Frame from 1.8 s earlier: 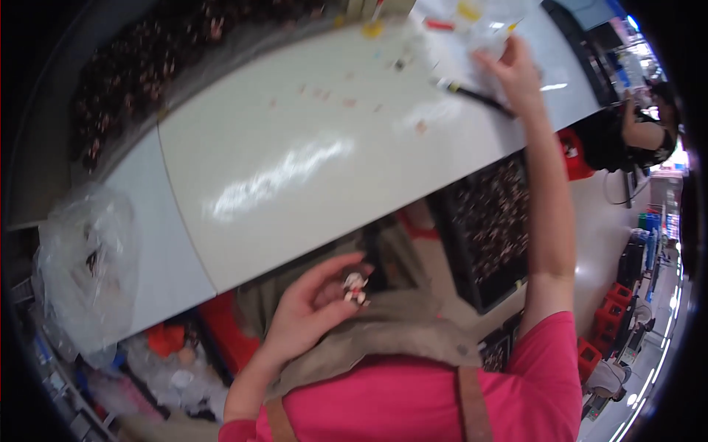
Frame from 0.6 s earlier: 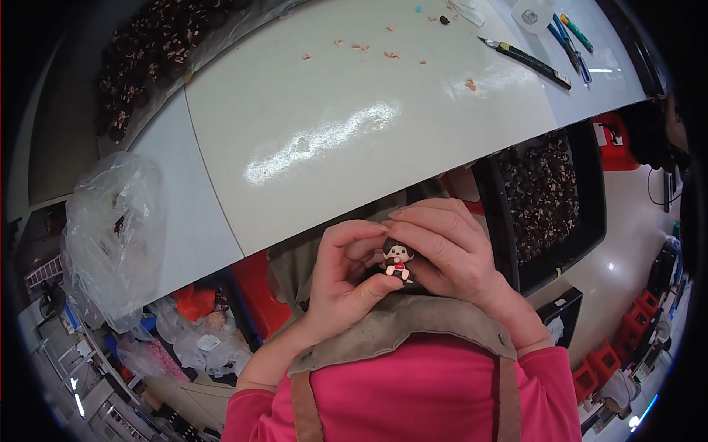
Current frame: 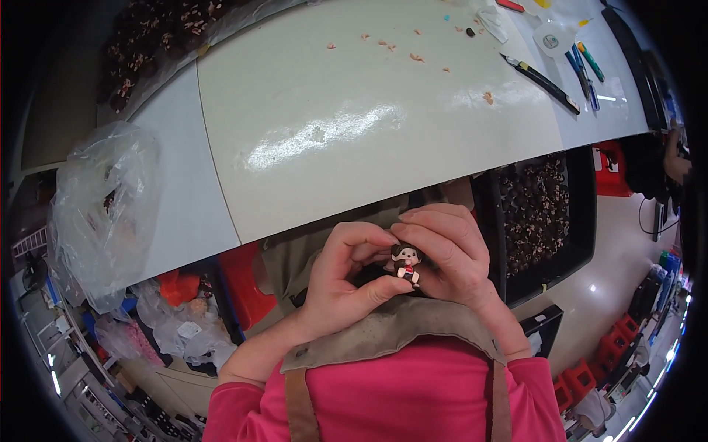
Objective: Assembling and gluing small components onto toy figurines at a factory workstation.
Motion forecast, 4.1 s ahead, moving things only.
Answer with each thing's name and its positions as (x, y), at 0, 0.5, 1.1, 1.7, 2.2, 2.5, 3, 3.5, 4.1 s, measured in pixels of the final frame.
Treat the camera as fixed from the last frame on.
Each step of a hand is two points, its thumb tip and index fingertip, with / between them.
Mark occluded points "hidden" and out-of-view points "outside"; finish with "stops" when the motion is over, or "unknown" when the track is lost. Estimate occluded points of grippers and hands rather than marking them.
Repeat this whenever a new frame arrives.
small brown monkey figurine: (407, 265) (403, 264) (405, 264) (406, 263) (405, 263) (404, 262) (405, 259) (405, 254) (401, 248)
left hand: (402, 289)/(383, 237) (400, 289)/(384, 239) (401, 288)/(385, 241) (402, 289)/(386, 238) (401, 288)/(384, 236) (401, 287)/(384, 237) (401, 281)/(386, 233) (392, 239)/(398, 216) (385, 230)/(401, 215)

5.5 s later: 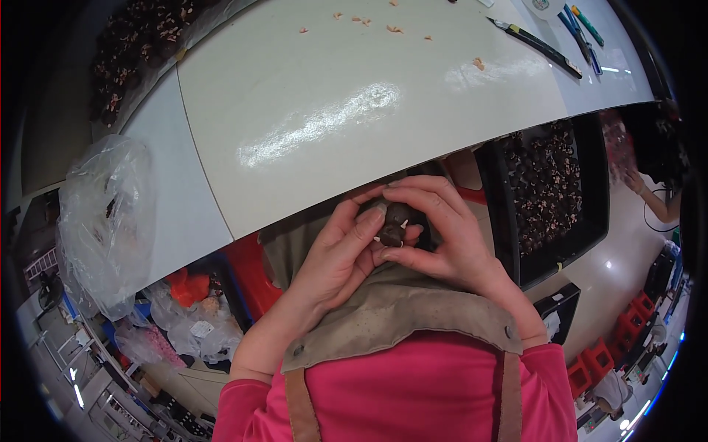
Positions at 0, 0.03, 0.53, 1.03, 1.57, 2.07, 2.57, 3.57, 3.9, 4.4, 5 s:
small brown monkey figurine: (394, 225) (394, 225) (397, 221) (397, 234) (353, 250) (357, 232) (360, 248) (375, 249) stops
white glue bottle with yellow nozzle: (542, 6) (542, 6) (542, 6) (542, 6) (540, 1) (585, 93) (508, 267) (481, 256) stops
left hand: (372, 208)/(388, 189) (372, 208)/(388, 188) (378, 204)/(390, 179) (388, 242)/(398, 197) (351, 269)/(353, 205) (357, 261)/(358, 194) (361, 279)/(368, 216) (377, 281)/(386, 218) (380, 282)/(388, 218) stops
right hand: (392, 254)/(393, 193) (391, 254)/(393, 194) (393, 249)/(398, 193) (541, 180)/(552, 155) outside (554, 107)/(560, 68) (470, 326)/(506, 243) (456, 295)/(498, 240) (459, 296)/(499, 243) (461, 296)/(500, 247) (461, 304)/(499, 244)

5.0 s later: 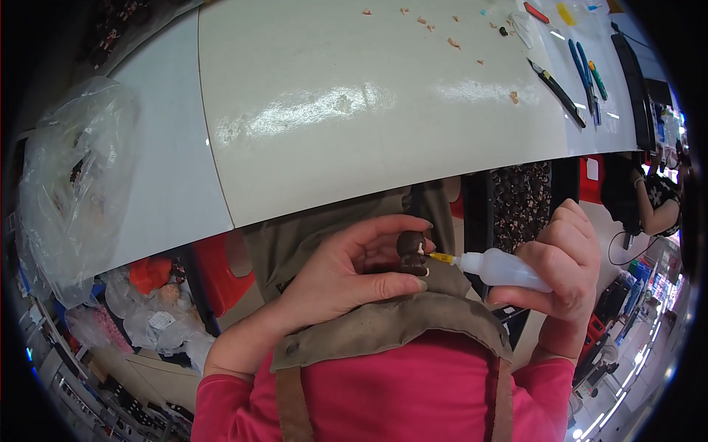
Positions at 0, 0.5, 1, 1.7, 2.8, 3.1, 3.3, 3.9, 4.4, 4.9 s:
small brown monkey figurine: (413, 254) (400, 244) (382, 170) (395, 114) (398, 125) (387, 128) (397, 126) (406, 126) (410, 128) (412, 128)
white glue bottle with yellow nozzle: (506, 270) (604, 128) (572, 49) stops
left hand: (417, 285)/(422, 221) (395, 269)/(420, 213) (374, 171)/(385, 121) (397, 98)/(382, 69) (384, 98)/(403, 83) (345, 97)/(370, 73) (372, 101)/(387, 81) (384, 106)/(392, 89) (390, 108)/(393, 88) (403, 107)/(401, 87)
right hand: (491, 308)/(531, 255) (599, 132)/(587, 117) (575, 70)/(599, 65) (406, 145)/(421, 96) (406, 156)/(419, 106) (406, 156)/(424, 109) (410, 159)/(427, 112) (419, 157)/(437, 109) (421, 157)/(443, 118) (421, 158)/(443, 120)

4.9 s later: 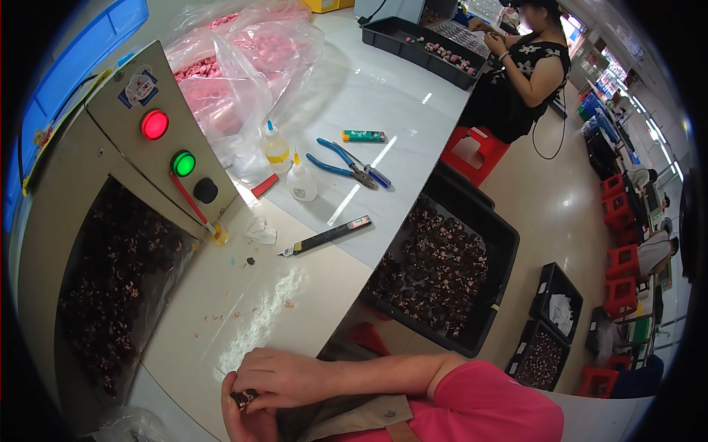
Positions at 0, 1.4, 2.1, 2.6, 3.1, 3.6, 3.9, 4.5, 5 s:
small brown monkey figurine: (243, 398) (242, 400) (255, 402) (251, 401) (307, 423) (324, 415) hidden hidden hidden
left hand: (231, 396)/(235, 369) (225, 402)/(230, 372) (238, 406)/(244, 377) (234, 407)/(238, 374) (325, 436)/(284, 400) (334, 431)/(291, 401) (266, 440)/(243, 411) (100, 294)/(91, 283) (258, 441)/(242, 422)
right hand: (254, 408)/(245, 391) (251, 410)/(242, 394) (261, 410)/(246, 396) (260, 407)/(242, 394) (319, 424)/(297, 417) (327, 421)/(311, 406) (418, 289)/(415, 275) (390, 332)/(386, 323) (324, 433)/(307, 415)

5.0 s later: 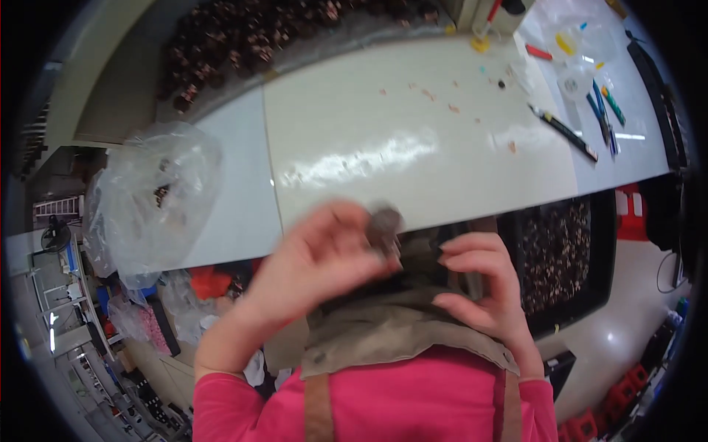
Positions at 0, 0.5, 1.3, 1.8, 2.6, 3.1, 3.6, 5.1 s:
small brown monkey figurine: (384, 231) (410, 280) (410, 270) (408, 271) (407, 271) (408, 273) stops
left hand: (369, 250)/(368, 212) (406, 302)/(411, 257) (392, 266)/(400, 248) (392, 263)/(403, 249) (390, 256)/(404, 252) (393, 253)/(409, 257) stops
right hand: (437, 296)/(456, 261) (418, 303)/(430, 267) (419, 289)/(429, 275) (420, 290)/(427, 275) (413, 293)/(416, 260) (408, 297)/(414, 261) (410, 294)/(417, 263) (406, 295)/(421, 271)

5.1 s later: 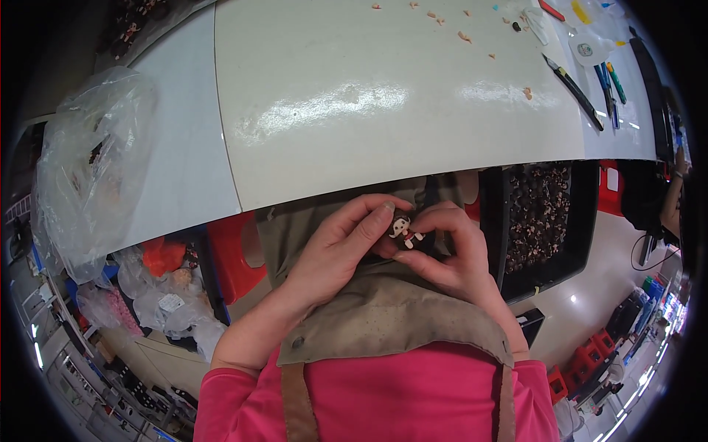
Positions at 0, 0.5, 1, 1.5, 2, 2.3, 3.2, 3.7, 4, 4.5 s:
small brown monkey figurine: (405, 232) (411, 240) (413, 241) (413, 242) (413, 245) (410, 247) (400, 225) (398, 214) (397, 220) (413, 223)
left hand: (383, 207)/(406, 205) (392, 240)/(408, 201) (390, 242)/(411, 207) (398, 242)/(408, 210) (396, 236)/(416, 221) (398, 234)/(419, 226) (386, 215)/(394, 186) (395, 220)/(401, 186) (405, 210)/(408, 183) (419, 240)/(424, 196)
right hand: (399, 255)/(419, 225) (401, 260)/(421, 239) (402, 260)/(423, 240) (408, 263)/(426, 241) (413, 262)/(422, 246) (413, 261)/(422, 247) (406, 244)/(413, 225) (499, 210)/(505, 193) (668, 227)/(669, 215) (589, 197)/(589, 180)

